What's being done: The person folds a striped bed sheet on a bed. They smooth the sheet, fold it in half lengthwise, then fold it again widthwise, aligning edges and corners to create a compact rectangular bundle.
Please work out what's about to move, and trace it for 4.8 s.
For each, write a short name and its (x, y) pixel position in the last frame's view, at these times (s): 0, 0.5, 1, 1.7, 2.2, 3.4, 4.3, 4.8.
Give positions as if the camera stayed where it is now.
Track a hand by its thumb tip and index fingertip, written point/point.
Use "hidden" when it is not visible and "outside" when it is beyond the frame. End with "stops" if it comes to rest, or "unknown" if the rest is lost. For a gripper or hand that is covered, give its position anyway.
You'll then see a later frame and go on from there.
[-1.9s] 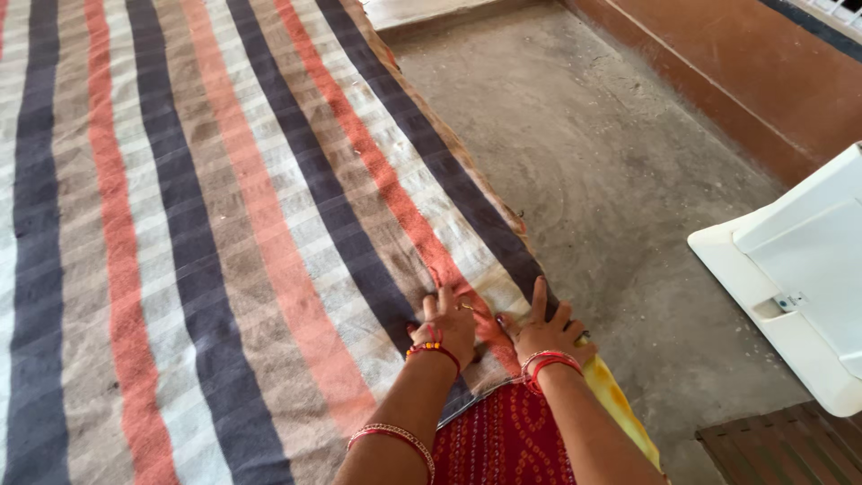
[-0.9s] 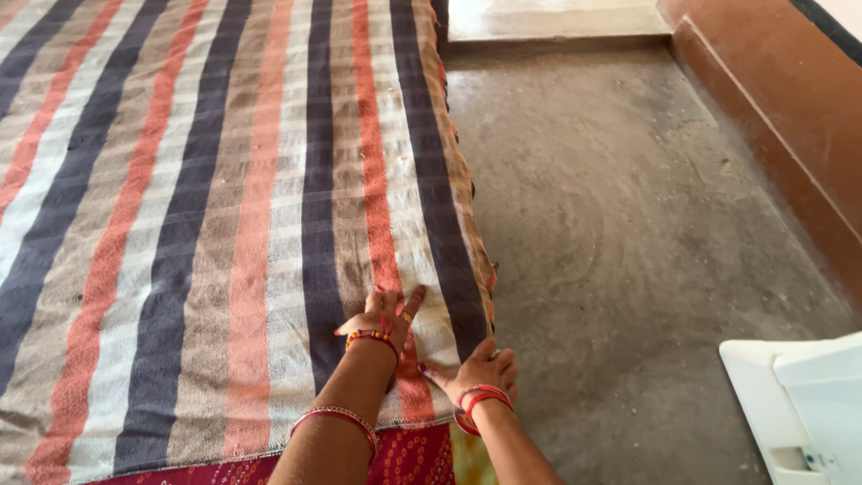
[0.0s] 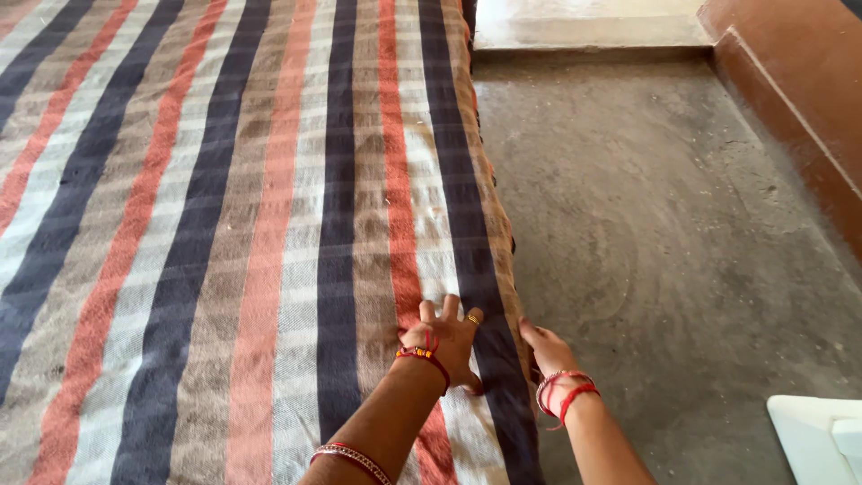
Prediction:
striped bed sheet: (256, 236) (286, 232) (309, 209) (291, 184) (313, 189) (325, 125) (354, 119) (360, 106)
left hand: (474, 397)/(479, 314) (500, 300)/(472, 254) (490, 256)/(450, 209) (492, 231)/(453, 188) (484, 175)/(448, 145) (467, 127)/(436, 101) (453, 90)/(425, 72) (452, 80)/(427, 61)
right hand: (533, 319)/(521, 332) (551, 328)/(543, 333) (529, 263)/(518, 265) (514, 228)/(511, 232) (518, 168)/(505, 186) (488, 142)/(480, 149) (468, 76)/(465, 85) (482, 75)/(468, 90)

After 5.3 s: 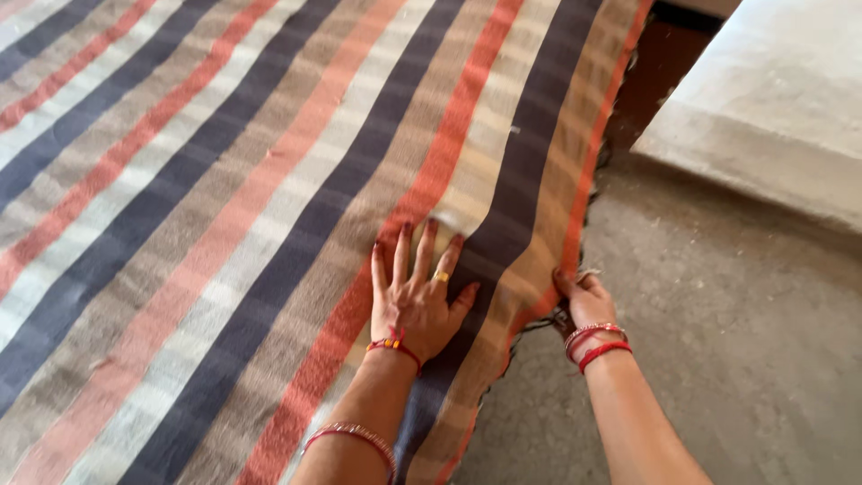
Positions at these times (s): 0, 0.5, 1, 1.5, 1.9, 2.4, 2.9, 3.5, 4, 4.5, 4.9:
striped bed sheet: (283, 216) (300, 183) (334, 149) (356, 114) (374, 89) (394, 36) (402, 10) outside (383, 7) (386, 1) outside
left hand: (477, 287)/(459, 234) (494, 223)/(478, 177) (504, 164)/(484, 152) (503, 124)/(487, 122) (504, 88)/(488, 69) (515, 58)/(506, 29) (522, 23)/(506, 16) (519, 17)/outside (520, 36)/(508, 33) (544, 2)/(550, 3) (534, 27)/(536, 31)
right hand: (560, 271)/(562, 280) (581, 243)/(580, 249) (604, 158)/(596, 171) (598, 142)/(580, 154) (584, 140)/(575, 145) (601, 90)/(599, 99) (616, 61)/(616, 69) outside/(631, 18) (638, 30)/(633, 56) (626, 35)/(627, 44) (631, 10)/(623, 25)

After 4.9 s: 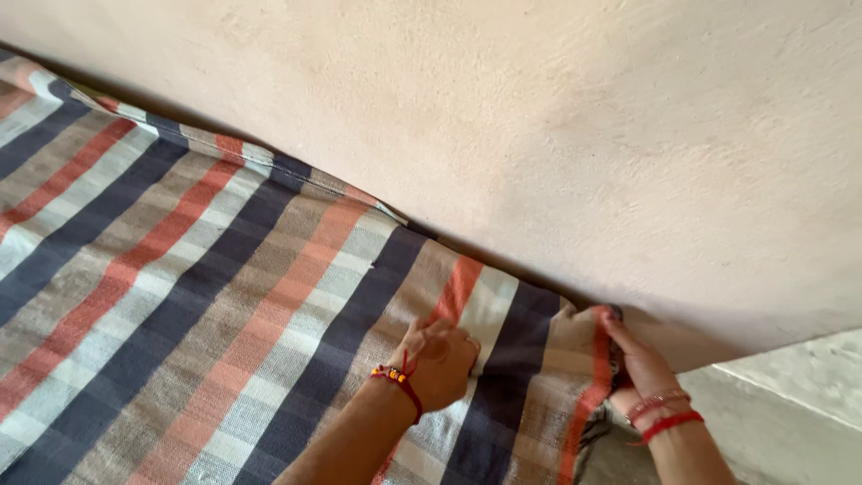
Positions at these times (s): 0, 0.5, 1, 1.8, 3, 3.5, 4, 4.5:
striped bed sheet: (236, 317) (238, 317) (253, 296) (177, 280) (59, 277) (51, 274) (52, 263) (28, 250)
left hand: (460, 371)/(464, 369) (471, 350)/(455, 333) (467, 303)/(485, 262) (409, 306)/(399, 237) (291, 277)/(305, 263) (305, 278)/(310, 274) (305, 265)/(308, 249) (288, 242)/(293, 171)
right hand: (610, 320)/(599, 327) (609, 325)/(604, 329) (605, 320)/(619, 316) (469, 313)/(446, 242) (471, 326)/(454, 253) (469, 278)/(469, 265) (353, 213)/(358, 185) (347, 220)/(338, 187)

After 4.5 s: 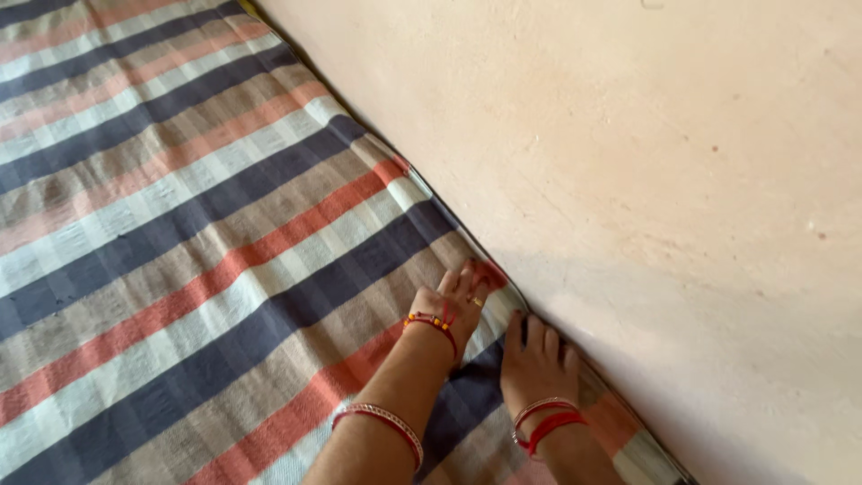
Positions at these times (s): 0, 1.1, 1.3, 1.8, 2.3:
striped bed sheet: (229, 269) (200, 237) (194, 243) (169, 312) (223, 389)
left hand: (451, 359)/(487, 279) (455, 309)/(463, 228) (463, 314)/(443, 255) (418, 406)/(394, 336) outside
right hand: (518, 356)/(522, 311) (484, 347)/(483, 299) (481, 339)/(478, 291) (452, 456)/(455, 390) outside/(605, 472)

